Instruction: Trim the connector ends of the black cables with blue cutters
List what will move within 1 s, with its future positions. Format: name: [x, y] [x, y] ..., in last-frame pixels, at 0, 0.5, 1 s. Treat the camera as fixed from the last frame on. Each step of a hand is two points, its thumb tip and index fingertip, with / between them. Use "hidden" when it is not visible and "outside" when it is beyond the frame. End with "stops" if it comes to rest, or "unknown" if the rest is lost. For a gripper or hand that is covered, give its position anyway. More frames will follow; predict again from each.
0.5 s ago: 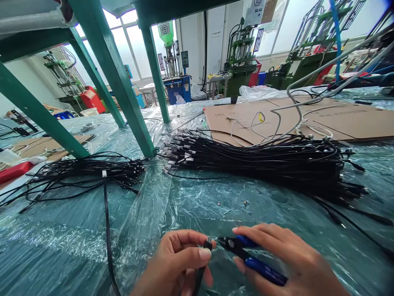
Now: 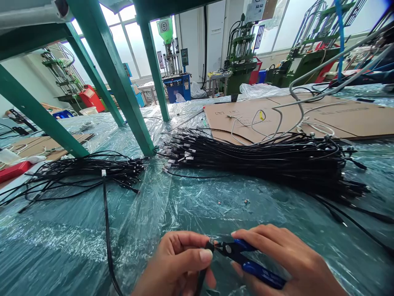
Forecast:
left hand: [218, 244]/[216, 248] [220, 246]/[226, 249] [222, 247]/[229, 251]

